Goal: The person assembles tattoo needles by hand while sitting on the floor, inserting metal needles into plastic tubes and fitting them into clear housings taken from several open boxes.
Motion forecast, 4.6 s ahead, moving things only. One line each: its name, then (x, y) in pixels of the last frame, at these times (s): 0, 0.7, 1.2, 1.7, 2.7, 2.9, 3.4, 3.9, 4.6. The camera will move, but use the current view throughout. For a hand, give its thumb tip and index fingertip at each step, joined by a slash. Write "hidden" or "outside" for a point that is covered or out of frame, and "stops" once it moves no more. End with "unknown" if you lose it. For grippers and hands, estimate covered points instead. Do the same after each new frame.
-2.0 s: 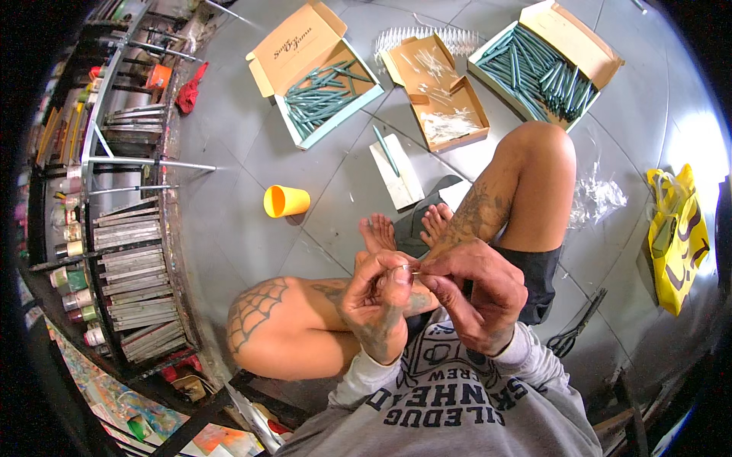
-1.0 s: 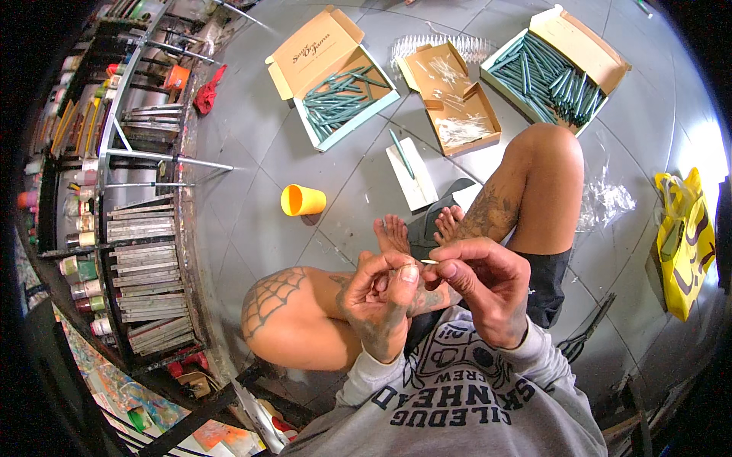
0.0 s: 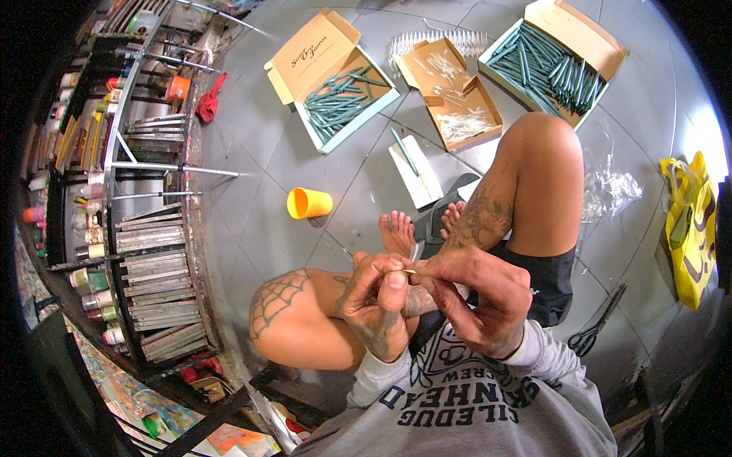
wooden toothpick: (413, 272) (394, 278) (397, 279) (399, 278) hidden hidden hidden (463, 274) (433, 273)
clear plastic strip: (414, 258) (404, 252) (403, 251) (404, 253) (399, 255) (397, 255) (413, 261) (417, 274) (388, 266)
left hand: (398, 275)/(397, 264) (385, 275)/(390, 267) (388, 276)/(392, 269) (391, 276)/(392, 268) (391, 279)/(394, 270) (391, 280)/(394, 271) (403, 275)/(401, 264) (418, 287)/(402, 269) (383, 270)/(369, 257)
right hand: (434, 286)/(430, 268) (424, 293)/(410, 277) (424, 293)/(417, 275) (422, 293)/(417, 275) (423, 296)/(422, 280) (426, 294)/(423, 276) (443, 282)/(430, 269) (442, 289)/(435, 274) (417, 288)/(405, 262)

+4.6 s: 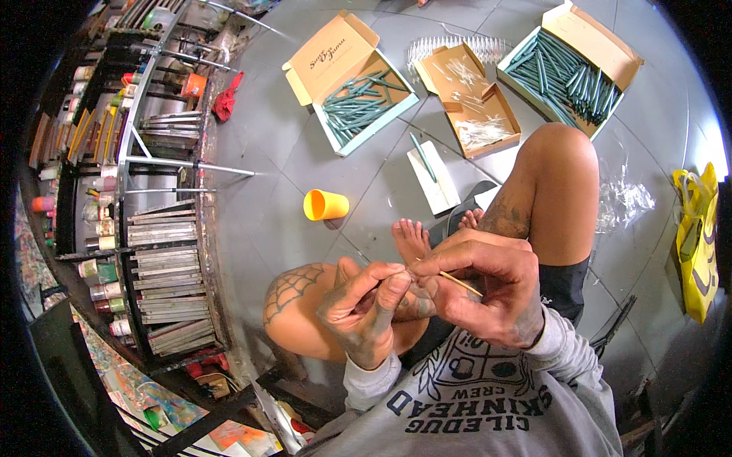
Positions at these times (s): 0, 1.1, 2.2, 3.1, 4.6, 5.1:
wooden toothpick: (454, 280) hidden hidden (405, 267) (401, 273) (400, 273)
clear plastic strip: (409, 272) (422, 283) (420, 281) (394, 265) (393, 273) (391, 273)
left hand: (404, 275)/(390, 262) (415, 281)/(403, 269) (401, 284)/(409, 272) (387, 264)/(375, 252) (390, 274)/(374, 258) (388, 277)/(375, 259)
right hand: (438, 295)/(428, 269) (438, 282)/(441, 274) (434, 280)/(439, 273) (427, 289)/(419, 262) stops

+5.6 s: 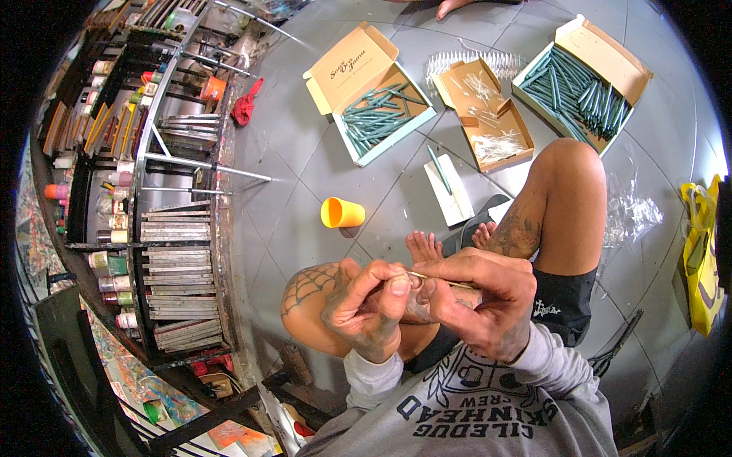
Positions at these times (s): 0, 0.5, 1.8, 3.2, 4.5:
wooden toothpick: (439, 280) (433, 279) (457, 273) (409, 247) (395, 189)
clear plastic strip: (407, 274) (408, 276) (434, 282) (418, 261) (366, 207)
left hand: (404, 279)/(394, 263) (402, 281)/(394, 265) (426, 295)/(422, 279) (393, 274)/(401, 254) (361, 214)/(360, 204)
right hand: (438, 290)/(430, 266) (437, 290)/(425, 268) (450, 297)/(449, 280) (423, 265)/(429, 258) (406, 218)/(397, 195)

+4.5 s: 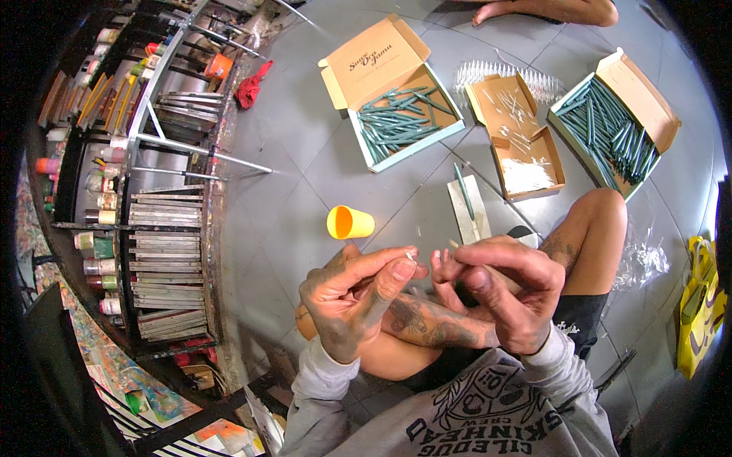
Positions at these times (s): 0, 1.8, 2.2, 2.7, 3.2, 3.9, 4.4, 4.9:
wooden toothpick: (455, 246) (444, 275) (446, 269) (456, 263) (465, 269) hidden hidden hidden
clear plastic strip: (412, 257) (407, 306) (408, 298) (426, 264) (431, 261) (447, 286) (448, 296) (463, 309)
left hand: (406, 266)/(403, 250) (396, 274)/(388, 250) (403, 271)/(394, 246) (418, 276)/(397, 235) (429, 273)/(415, 249) (442, 278)/(434, 240) (430, 291)/(434, 245) (439, 290)/(437, 253)
right hand: (463, 282)/(459, 256) (432, 287)/(432, 267) (435, 287)/(435, 266) (457, 271)/(452, 262) (458, 276)/(458, 255) (465, 261)/(468, 248) (463, 267)/(463, 255) (461, 276)/(462, 260)

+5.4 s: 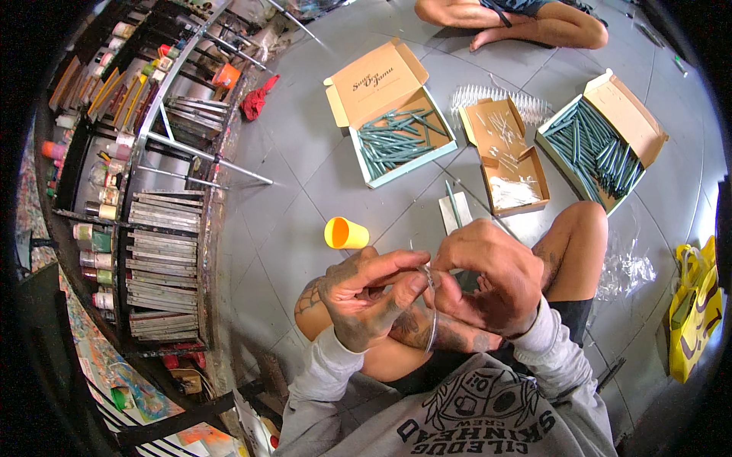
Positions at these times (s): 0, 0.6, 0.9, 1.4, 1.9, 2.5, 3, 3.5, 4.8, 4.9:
clear plastic strip: (432, 303) (427, 289) (425, 292) (424, 301) (424, 303) (421, 284) (414, 280) (414, 280) (439, 265) (440, 268)
left hand: (421, 279)/(413, 251) (421, 280)/(410, 258) (416, 282)/(405, 264) (412, 289)/(399, 266) (415, 285)/(403, 263) (414, 273)/(401, 255) (408, 274)/(402, 257) (405, 265)/(397, 245) (431, 296)/(426, 270) (430, 299)/(428, 270)
right hand: (439, 273)/(445, 258) (432, 290)/(442, 263) (428, 289)/(441, 266) (427, 293)/(444, 265) (428, 298)/(444, 266) (434, 312)/(438, 281) (419, 314)/(428, 294) (418, 321)/(434, 301) (430, 280)/(459, 257) (428, 281)/(459, 257)

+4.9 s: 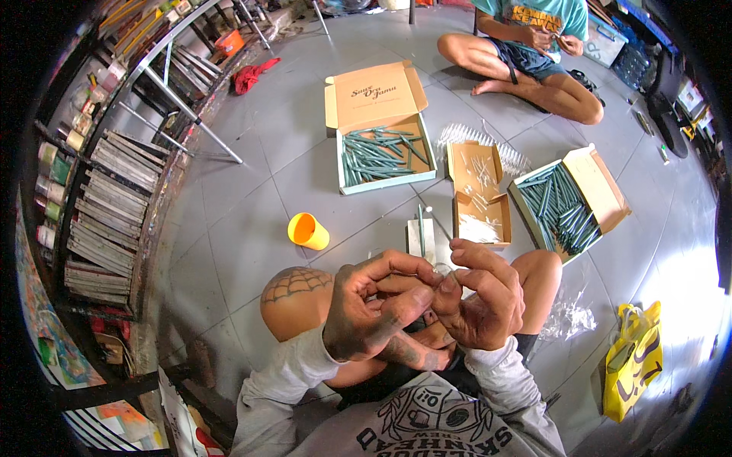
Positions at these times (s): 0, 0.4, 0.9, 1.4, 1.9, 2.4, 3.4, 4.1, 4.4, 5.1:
teal pen: (421, 231) (421, 231) (421, 231) (421, 231) (421, 231) (421, 231) (422, 225) (454, 285) (446, 271) (420, 234)
clear plastic strip: (443, 273) (440, 283) (441, 286) (424, 316) (425, 280) (436, 268) (428, 212) (464, 292) (457, 266) (441, 229)
left hand: (431, 300)/(429, 274) (425, 299)/(426, 289) (427, 311)/(420, 294) (429, 310)/(418, 289) (420, 276)/(419, 268) (430, 274)/(429, 267) (417, 199)/(419, 202) (453, 277)/(455, 272) (441, 260)/(444, 257) (426, 211)/(416, 206)
right hand: (426, 285)/(464, 266) (425, 293)/(464, 272) (438, 276)/(468, 265) (479, 250)/(486, 240) (460, 278)/(463, 268) (442, 277)/(440, 271) (449, 227)/(448, 227) (492, 270)/(498, 267) (472, 267)/(476, 264) (455, 256)/(457, 260)

